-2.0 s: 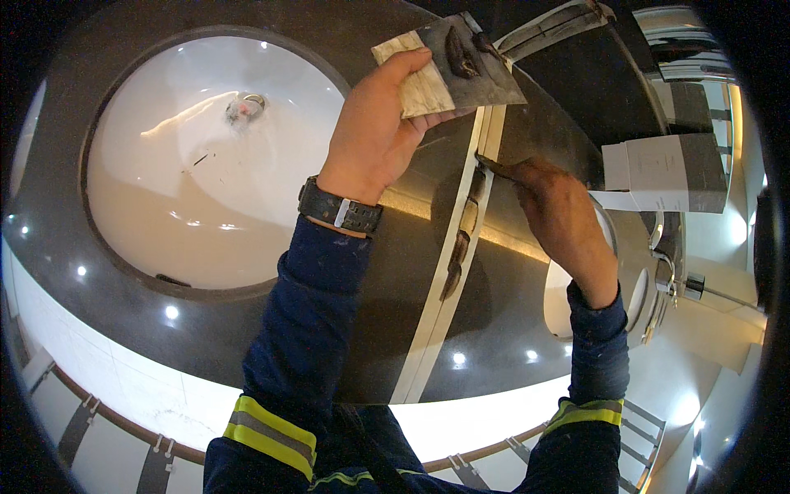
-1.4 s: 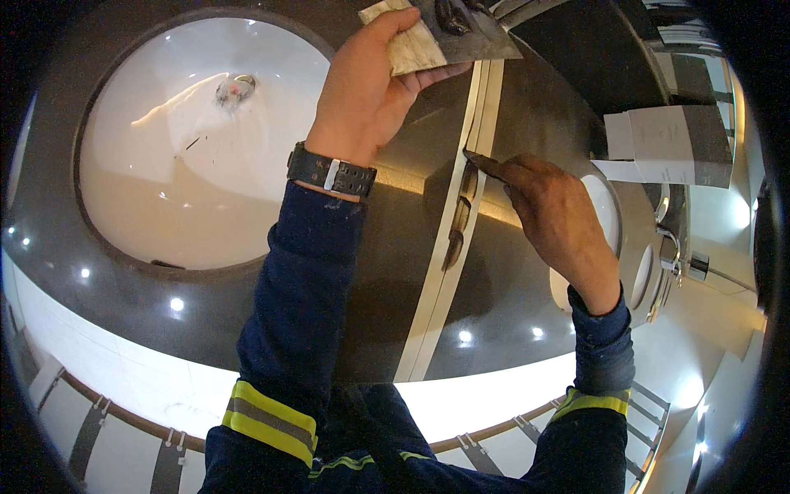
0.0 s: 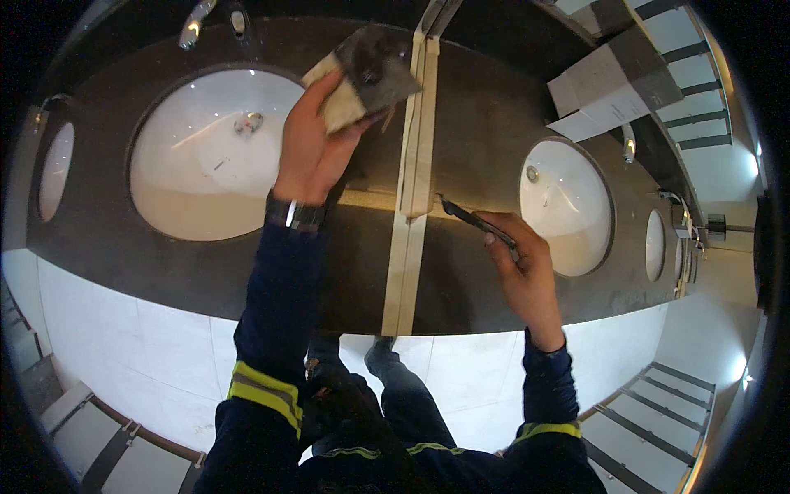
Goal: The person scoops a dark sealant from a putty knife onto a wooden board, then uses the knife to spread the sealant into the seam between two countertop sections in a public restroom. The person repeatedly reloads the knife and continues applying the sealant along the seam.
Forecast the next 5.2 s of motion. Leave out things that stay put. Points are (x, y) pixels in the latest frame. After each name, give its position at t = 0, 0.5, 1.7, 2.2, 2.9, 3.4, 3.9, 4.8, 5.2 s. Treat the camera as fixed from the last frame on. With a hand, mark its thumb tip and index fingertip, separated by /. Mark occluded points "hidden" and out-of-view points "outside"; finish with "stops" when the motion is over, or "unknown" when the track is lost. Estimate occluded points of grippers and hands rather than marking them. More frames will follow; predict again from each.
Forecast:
wide metal scraper with wooden grip: (362, 78) (446, 419) outside outside outside outside outside outside outside
narrow metal putty knife: (475, 221) (574, 364) (497, 246) (450, 125) (435, 137) (431, 164) (430, 175) outside (411, 489)
left hand: (327, 77)/(350, 61) (408, 439)/(434, 391) unknown
right hand: (487, 240)/(481, 217) (590, 386)/(582, 354) (510, 243)/(497, 224) (450, 114)/(443, 110) (439, 124)/(429, 116) (432, 147)/(420, 138) (435, 164)/(426, 153) outside (494, 436)/outside

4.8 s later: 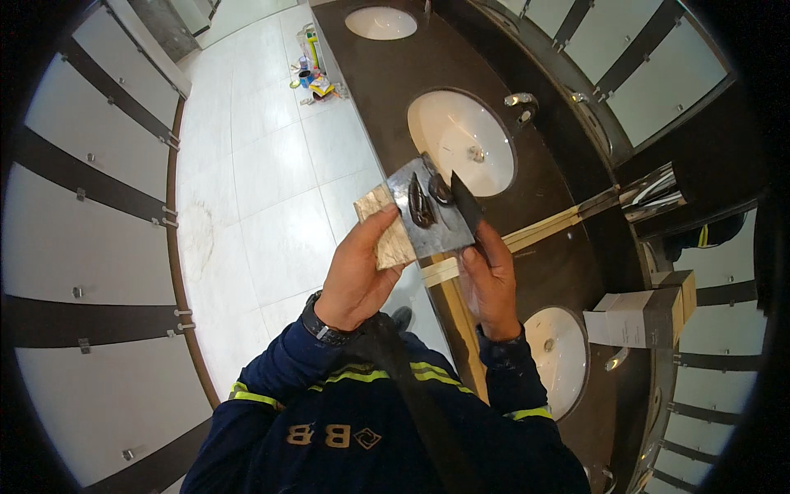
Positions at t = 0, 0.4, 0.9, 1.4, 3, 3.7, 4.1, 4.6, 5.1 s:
wide metal scraper with wooden grip: (413, 215) (419, 237) (408, 227) (444, 228) (468, 234) (430, 205) (421, 234) (432, 223) (427, 230)
narrow metal putty knife: (469, 212) (471, 208) (511, 219) hidden hidden (482, 242) (544, 219) (486, 236) (544, 228)
left hand: (385, 210)/(406, 197) (397, 225)/(415, 211) (388, 216)/(401, 203) (424, 216)/(440, 206) (445, 226)/(460, 213) (416, 233)/(430, 194) (417, 248)/(427, 238) (399, 201)/(432, 195) (414, 206)/(422, 198)
right hand: (463, 252)/(460, 215) (486, 239)/(474, 207) (530, 240)/(516, 200) (493, 207)/(471, 198) (499, 215)/(473, 205) (498, 244)/(491, 252) (557, 227)/(551, 221) (501, 271)/(487, 226) (573, 263)/(546, 230)

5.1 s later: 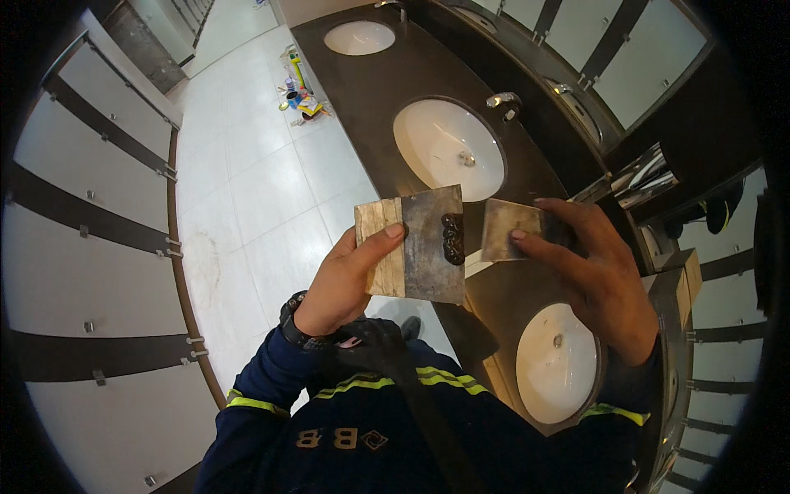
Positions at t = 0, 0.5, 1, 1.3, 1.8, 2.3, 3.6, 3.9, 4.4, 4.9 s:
wide metal scraper with wooden grip: (411, 246) (322, 224) (285, 243) (284, 247) (284, 251) (283, 258) (281, 258) (272, 253) (227, 265) (225, 268)
narrow metal putty knife: (525, 232) (502, 267) (488, 269) (492, 262) (476, 272) (461, 282) (510, 249) (509, 246) (510, 245) (516, 253)
left hand: (394, 226)/(405, 214) (287, 222)/(307, 206) (256, 244)/(270, 229) (255, 248)/(269, 234) (255, 254)/(269, 240) (254, 259)/(268, 244) (256, 258)/(267, 242) (251, 260)/(258, 240) (212, 274)/(215, 255) (210, 279)/(213, 257)
right hand: (559, 263)/(526, 234) (509, 284)/(505, 265) (492, 284)/(493, 272) (496, 272)/(499, 260) (480, 285)/(481, 273) (463, 294)/(466, 284) (514, 250)/(518, 251) (515, 246)/(516, 243) (515, 246)/(518, 242) (520, 255)/(524, 255)

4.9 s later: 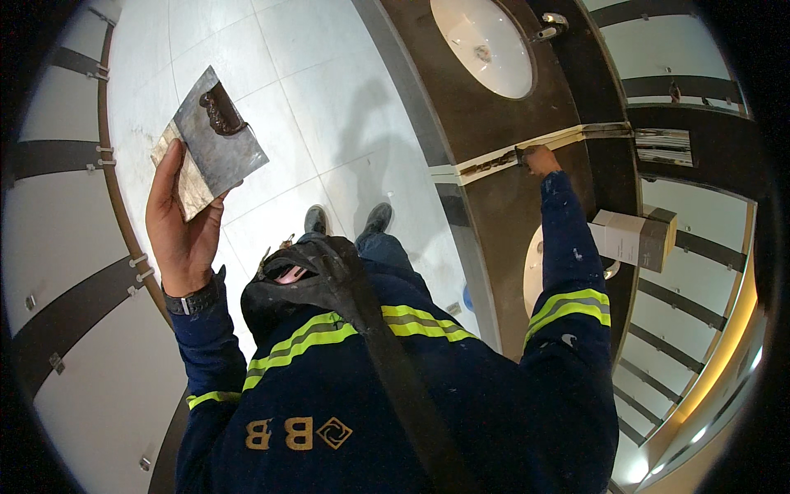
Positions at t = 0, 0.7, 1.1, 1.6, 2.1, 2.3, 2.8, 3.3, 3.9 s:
wide metal scraper with wooden grip: (207, 146) (195, 146) (198, 141) (202, 140) (455, 136) (541, 173) (576, 187) outside (430, 31)
narrow metal putty knife: (521, 156) (499, 161) (482, 168) (469, 181) (561, 214) (595, 229) (607, 207) (600, 182) (481, 120)
left hand: (183, 168)/(184, 133) (158, 161)/(180, 133) (162, 154)/(182, 126) (164, 144)/(190, 120) (428, 109)/(457, 101) (537, 152)/(545, 141) (575, 176)/(573, 161) outside (425, 1)/(445, 16)
right hand: (526, 159)/(527, 160) (502, 163)/(505, 154) (483, 169)/(485, 165) (475, 185)/(476, 176) (573, 236)/(562, 217) (585, 243)/(595, 219) (588, 226)/(619, 209) (585, 229)/(612, 189) (481, 203)/(498, 161)

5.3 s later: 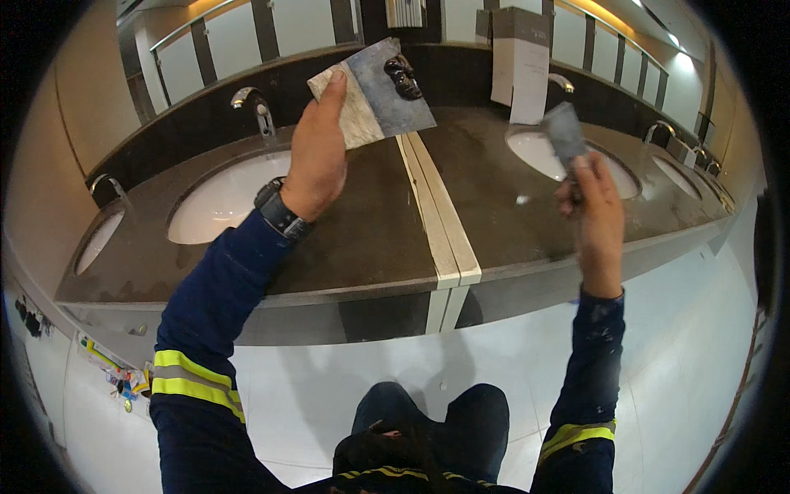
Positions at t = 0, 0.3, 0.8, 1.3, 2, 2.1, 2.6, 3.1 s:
wide metal scraper with wooden grip: (372, 95) (361, 70) (439, 146) (400, 100) (403, 131) (410, 136) (379, 103) (391, 127)
narrow metal putty knife: (569, 146) (480, 127) (514, 75) (473, 132) (508, 129) (494, 156) (502, 251) (497, 287)
left hand: (336, 81)/(359, 79) (334, 81)/(343, 51) (432, 154)/(436, 140) (351, 77)/(399, 76) (374, 102)/(401, 108) (381, 104)/(406, 107) (352, 80)/(383, 77) (362, 90)/(391, 94)
right hand: (579, 159)/(568, 158) (501, 131)/(487, 141) (548, 86)/(517, 88) (472, 163)/(463, 112) (559, 167)/(516, 139) (554, 182)/(508, 160) (530, 260)/(519, 241) (518, 316)/(514, 286)

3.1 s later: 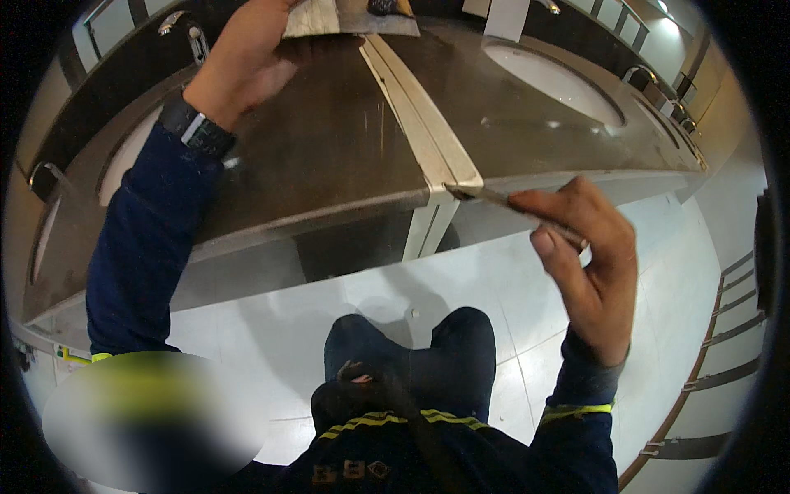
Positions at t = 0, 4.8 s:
narrow metal putty knife: (504, 203) (475, 274)
right hand: (534, 241)/(524, 202) (481, 287)/(493, 281)

